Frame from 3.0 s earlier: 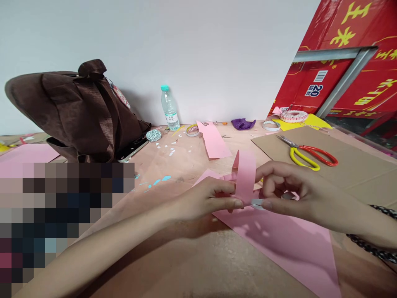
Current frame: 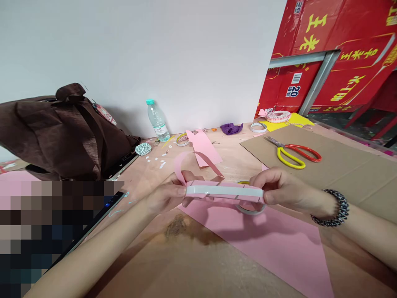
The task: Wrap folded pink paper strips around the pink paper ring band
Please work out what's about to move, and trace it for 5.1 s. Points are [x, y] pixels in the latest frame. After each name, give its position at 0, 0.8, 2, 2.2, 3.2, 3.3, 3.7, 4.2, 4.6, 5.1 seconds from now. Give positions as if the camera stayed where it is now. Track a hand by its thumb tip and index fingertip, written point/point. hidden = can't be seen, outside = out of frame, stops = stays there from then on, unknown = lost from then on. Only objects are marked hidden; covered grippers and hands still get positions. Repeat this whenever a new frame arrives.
pink paper-wrapped ring band: [223, 192] [247, 197] [243, 210] [243, 210] [243, 211] [244, 210] [243, 209] [262, 197] [236, 193] [211, 170]
long pink paper strip: [189, 161] [239, 164] [246, 184] [246, 184] [246, 186] [247, 184] [246, 183] [228, 175] [214, 169] [198, 162]
white tape roll with yellow core: [250, 199] [241, 193] [238, 200] [238, 200] [238, 200] [238, 200] [238, 200] [238, 200] [238, 200] [235, 206]
left hand: [190, 189]/[183, 195] [236, 224]/[245, 219] [234, 234]/[244, 223] [235, 233]/[244, 224] [234, 226]/[240, 225] [230, 223]/[241, 223] [232, 226]/[236, 227] [215, 206]/[224, 203] [230, 217]/[227, 218] [197, 178]/[204, 174]
right hand: [261, 203]/[253, 202] [239, 220]/[248, 208] [245, 232]/[260, 261] [246, 233]/[263, 263] unknown

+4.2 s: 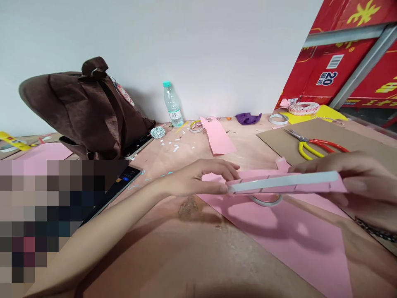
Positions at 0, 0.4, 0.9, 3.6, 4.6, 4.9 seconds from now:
pink paper-wrapped ring band: [285, 184] [255, 177] [229, 152] [234, 185] [248, 182] [242, 175]
long pink paper strip: [247, 158] [232, 151] [215, 142] [227, 224] [229, 231] [217, 224]
white tape roll with yellow core: [265, 195] [265, 195] [255, 190] [239, 187] [252, 190] [257, 191]
left hand: [231, 187]/[240, 186] [247, 199]/[243, 201] [215, 158]/[220, 156] [229, 207]/[216, 196] [227, 217]/[215, 212] [223, 199]/[223, 197]

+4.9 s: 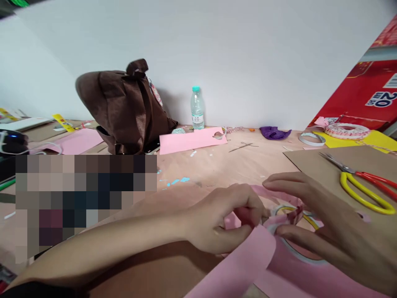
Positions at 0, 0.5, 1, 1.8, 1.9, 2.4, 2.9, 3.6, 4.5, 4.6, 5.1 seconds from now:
pink paper-wrapped ring band: [279, 207] [264, 193] [265, 177] [278, 194] [274, 204] [296, 210] [295, 211] [288, 178] [278, 160] [277, 158] [311, 149]
long pink paper strip: [242, 263] [249, 244] hidden hidden hidden hidden hidden [236, 138] [223, 138] [222, 138] [248, 125]
white tape roll with yellow core: [301, 234] [299, 235] [297, 236] [311, 235] [311, 236] [311, 241] stops
white tape backing strip: hidden hidden [265, 176] [278, 194] [278, 206] [285, 215] [283, 223] [278, 163] [210, 141] [205, 142] [189, 120]
left hand: [250, 230]/[254, 231] [241, 220]/[248, 221] [217, 160]/[218, 170] [256, 201]/[265, 194] [261, 210]/[268, 203] [277, 229]/[283, 231] [264, 222]/[273, 230] [216, 137]/[208, 145] [195, 138]/[195, 145] [196, 140]/[196, 147] [172, 128]/[174, 130]

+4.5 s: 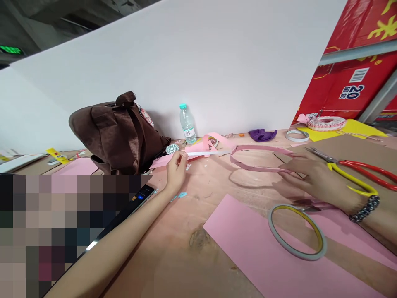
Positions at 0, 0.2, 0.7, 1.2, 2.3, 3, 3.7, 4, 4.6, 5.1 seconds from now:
pink paper-wrapped ring band: [267, 162] [266, 161] [296, 146] [265, 153] hidden [255, 196] [282, 215] [302, 229] [305, 230] [273, 203]
long pink paper strip: [214, 149] [213, 149] [236, 132] [230, 129] hidden [269, 272] [223, 212] [221, 203] [267, 191] [248, 185]
white tape backing strip: [202, 154] [197, 156] [181, 136] [177, 167] [185, 171] stops
left hand: [187, 154]/[188, 160] [189, 155]/[190, 161] [165, 147]/[167, 148] [207, 162]/[213, 173] unknown

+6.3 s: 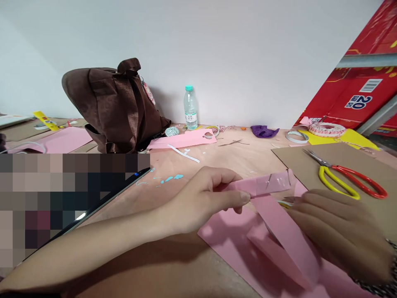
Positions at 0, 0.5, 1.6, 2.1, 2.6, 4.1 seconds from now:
pink paper-wrapped ring band: [262, 185] [263, 198] [250, 181] [301, 218] [301, 216] [267, 162]
long pink paper strip: [288, 236] [308, 251] [335, 196] [217, 246] [213, 224] [298, 239]
left hand: [254, 198]/[244, 209] [261, 217]/[252, 230] [253, 198]/[250, 206] unknown

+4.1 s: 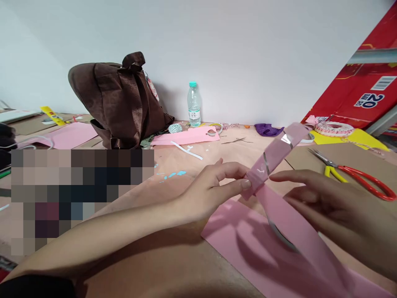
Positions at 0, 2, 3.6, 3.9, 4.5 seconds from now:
pink paper-wrapped ring band: [273, 159] [293, 204] [272, 190] [275, 199] [262, 204]
long pink paper strip: [304, 236] [261, 182] [291, 233] [337, 261] [324, 254]
left hand: [253, 182]/[255, 196] [268, 212]/[253, 236] [261, 206]/[252, 218] [268, 222]/[258, 239] [268, 232]/[249, 240]
right hand: [288, 200]/[276, 186] [263, 208]/[252, 198] [295, 199]/[291, 201] unknown

